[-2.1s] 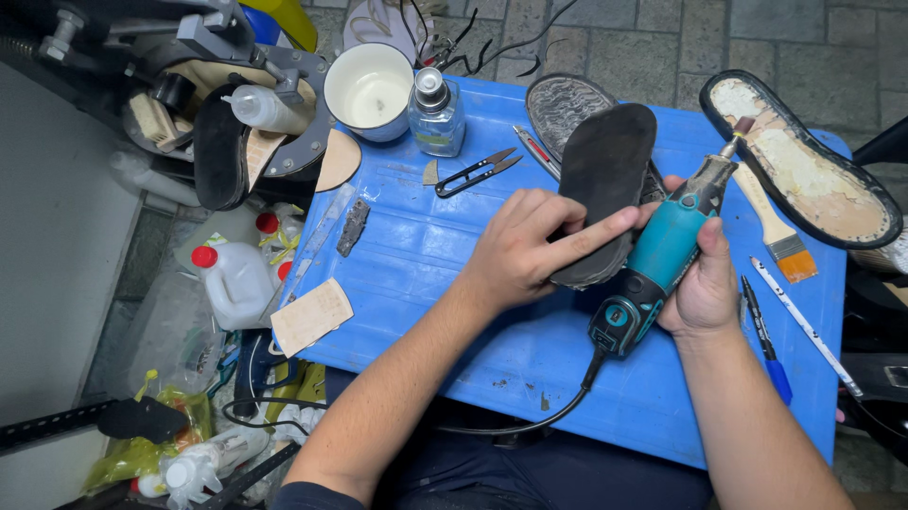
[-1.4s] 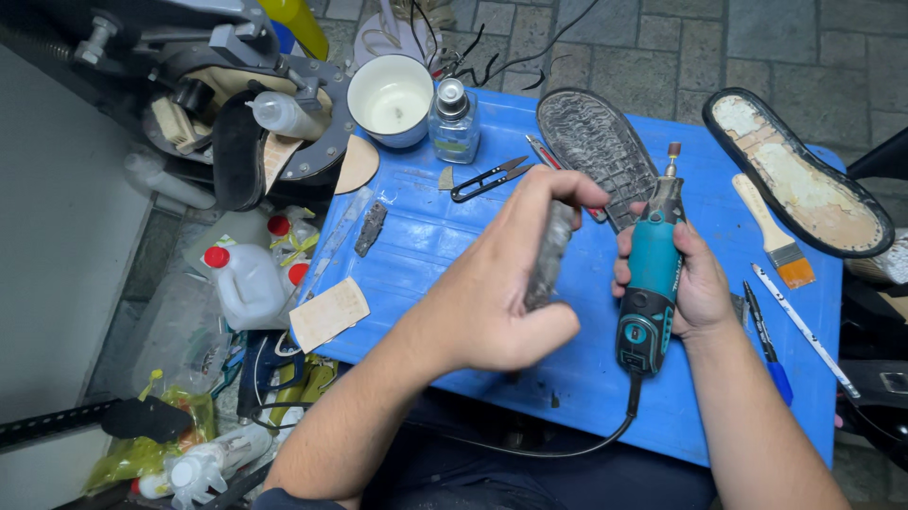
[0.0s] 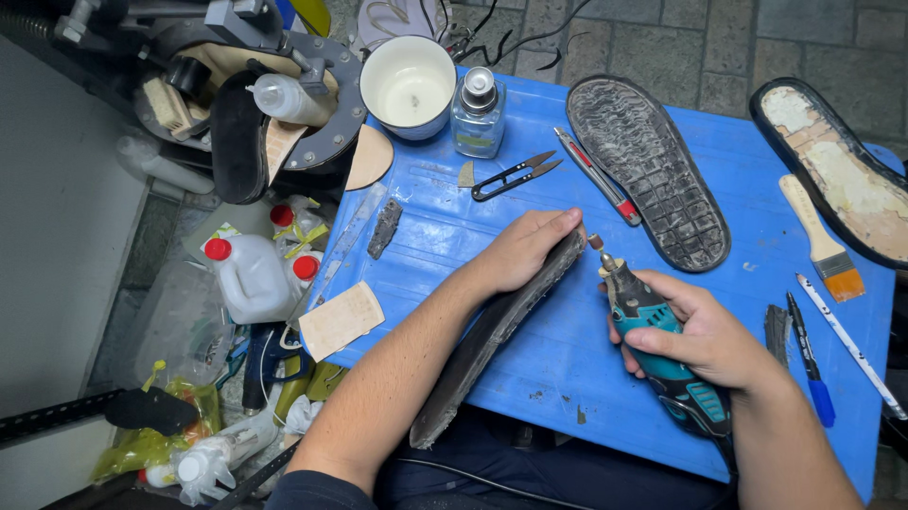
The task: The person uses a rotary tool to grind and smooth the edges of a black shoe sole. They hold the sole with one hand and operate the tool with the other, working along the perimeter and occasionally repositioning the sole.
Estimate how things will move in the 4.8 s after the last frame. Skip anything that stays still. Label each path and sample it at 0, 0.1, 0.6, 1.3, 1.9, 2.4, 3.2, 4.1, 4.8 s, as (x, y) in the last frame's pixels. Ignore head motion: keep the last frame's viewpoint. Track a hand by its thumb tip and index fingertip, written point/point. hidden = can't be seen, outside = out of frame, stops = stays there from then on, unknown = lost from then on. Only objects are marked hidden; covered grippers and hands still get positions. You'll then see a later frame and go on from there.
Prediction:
teal and black rotary tool: (658, 344) (655, 344) (657, 332) (663, 327) (656, 318) (653, 319) (650, 325) stops
right hand: (629, 339)/(606, 289) (624, 343)/(605, 290) (620, 344)/(620, 278) (627, 341)/(622, 273) (615, 333)/(614, 269) (615, 336)/(612, 273) (610, 344)/(603, 281) stops

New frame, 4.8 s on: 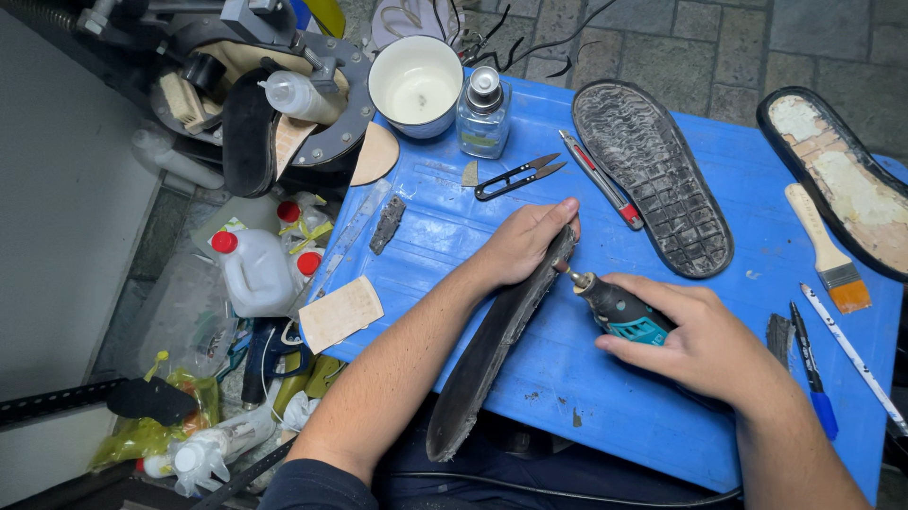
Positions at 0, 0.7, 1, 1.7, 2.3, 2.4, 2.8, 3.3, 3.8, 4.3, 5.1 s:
smooth black shoe sole: (497, 337) (496, 338) (497, 338) (495, 339) (495, 338) (495, 339) (495, 334) (513, 315) (508, 322) (510, 324) (507, 315)
teal and black rotary tool: (644, 329) (645, 330) (646, 329) (646, 327) (639, 330) (642, 328) (656, 332) (650, 308) (642, 302) (637, 318) (648, 313)
left hand: (570, 202)/(573, 246) (568, 201)/(571, 246) (569, 203)/(572, 247) (568, 202)/(571, 247) (568, 202)/(572, 246) (568, 201)/(571, 246) (566, 201)/(569, 243) (582, 166)/(575, 219) (585, 178)/(574, 225) (585, 180)/(573, 225) (579, 163)/(578, 222)
right hand: (605, 350)/(601, 286) (606, 348)/(605, 285) (606, 347)/(607, 282) (606, 348)/(606, 284) (603, 348)/(602, 280) (601, 349)/(601, 282) (616, 345)/(617, 275) (613, 326)/(609, 258) (605, 319)/(608, 253) (601, 332)/(597, 268) (610, 326)/(616, 257)

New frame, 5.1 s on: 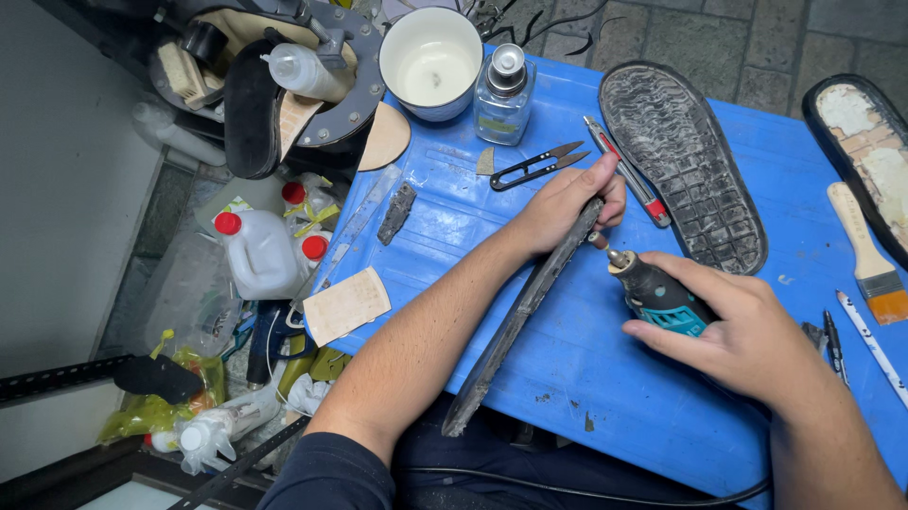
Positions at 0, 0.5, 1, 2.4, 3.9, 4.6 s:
teal and black rotary tool: (674, 320) (669, 313) (663, 321) (654, 329) (647, 337) (650, 337)
right hand: (631, 333)/(641, 259) (627, 327)/(636, 258) (620, 337)/(623, 267) (614, 345)/(611, 277) (610, 356)/(603, 285) (612, 355)/(604, 284)

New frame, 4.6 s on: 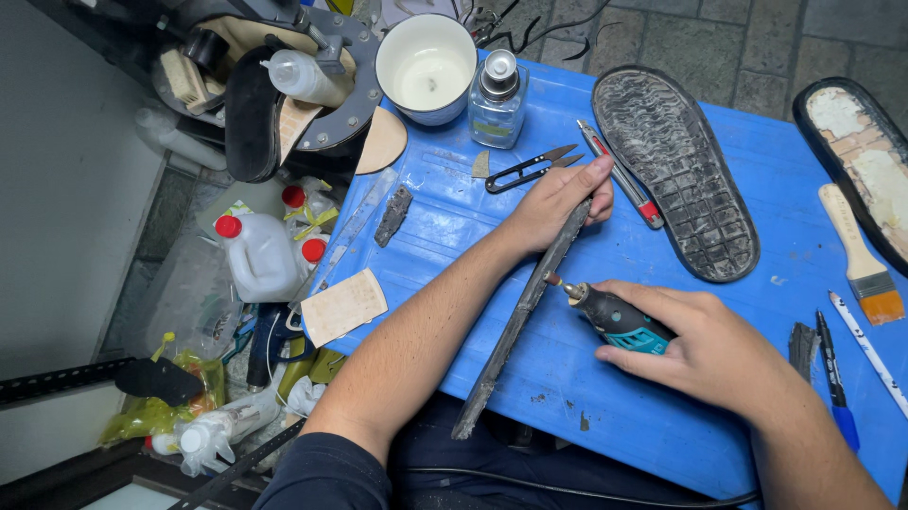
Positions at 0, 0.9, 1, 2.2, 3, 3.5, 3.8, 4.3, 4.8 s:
teal and black rotary tool: (644, 336) (637, 341) (635, 344) (638, 336) (640, 344) (641, 347) stops
right hand: (607, 354)/(599, 284) (600, 367)/(586, 292) (597, 367)/(586, 294) (602, 367)/(589, 294) (600, 376)/(587, 302) stops

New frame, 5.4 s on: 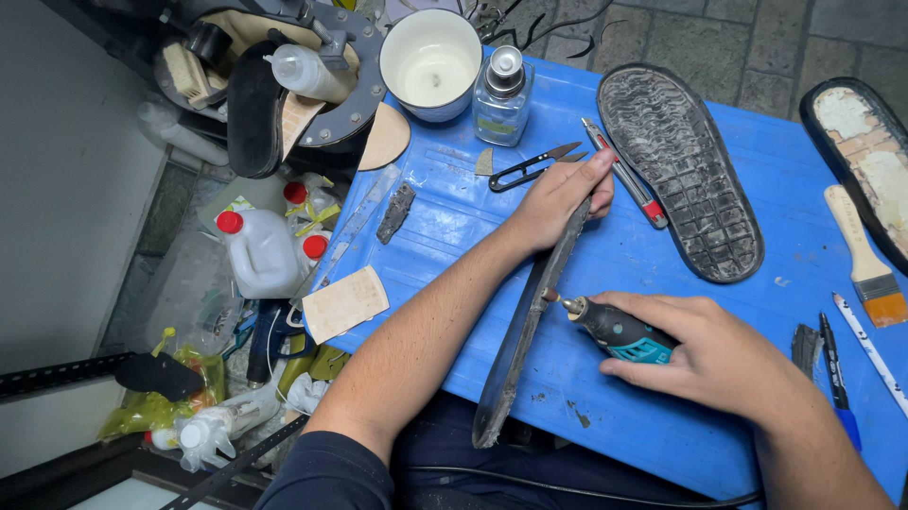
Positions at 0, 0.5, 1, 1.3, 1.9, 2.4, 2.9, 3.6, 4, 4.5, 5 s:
teal and black rotary tool: (645, 344) (657, 340) (669, 321) (661, 321) (653, 333) (649, 339) (653, 332) (656, 328) (649, 339) (646, 346) (646, 349)
left hand: (602, 153)/(592, 209) (604, 155)/(594, 210) (612, 164)/(600, 217) stops
right hand: (606, 379)/(588, 301) (619, 369)/(608, 295) (630, 340)/(637, 270) (625, 340)/(631, 269) (616, 356)/(611, 284) (615, 360)/(603, 289) (613, 358)/(608, 288) (614, 357)/(609, 288) (610, 362)/(601, 289) (608, 373)/(592, 296) (609, 380)/(591, 304)

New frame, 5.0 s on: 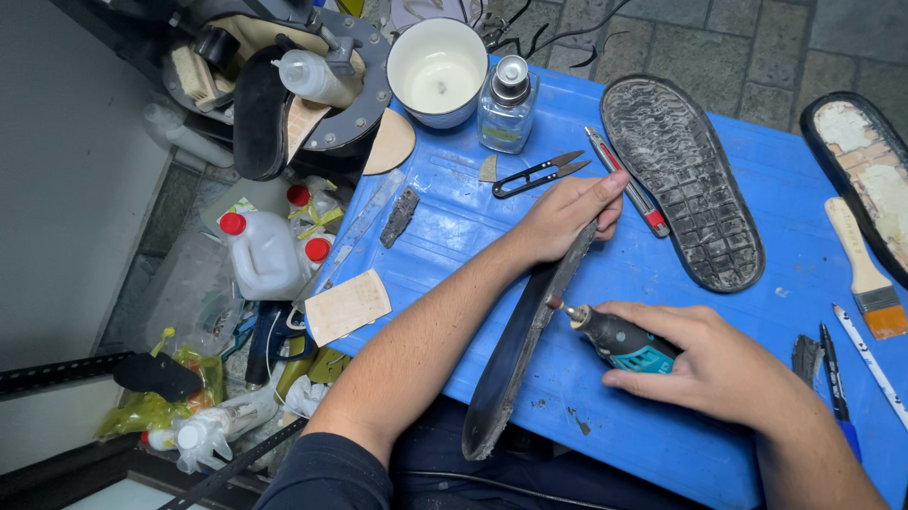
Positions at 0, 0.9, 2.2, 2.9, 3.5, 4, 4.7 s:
smooth black shoe sole: (521, 336) (519, 336) (528, 330) (555, 286) (563, 245) (579, 227) (579, 227)
teal and black rotary tool: (648, 354) (644, 354) (672, 337) (749, 284) (697, 306) (679, 312) (659, 324)
left hand: (616, 175)/(599, 226) (613, 174)/(598, 226) (618, 198)/(608, 217) (572, 366)/(561, 274) (553, 264)/(542, 243) (569, 257)/(556, 234) (569, 258)/(556, 233)
right hand: (611, 384)/(594, 309) (607, 387)/(591, 311) (642, 363)/(633, 291) (752, 258)/(764, 216) (685, 304)/(688, 225) (657, 313)/(661, 235) (631, 329)/(633, 248)

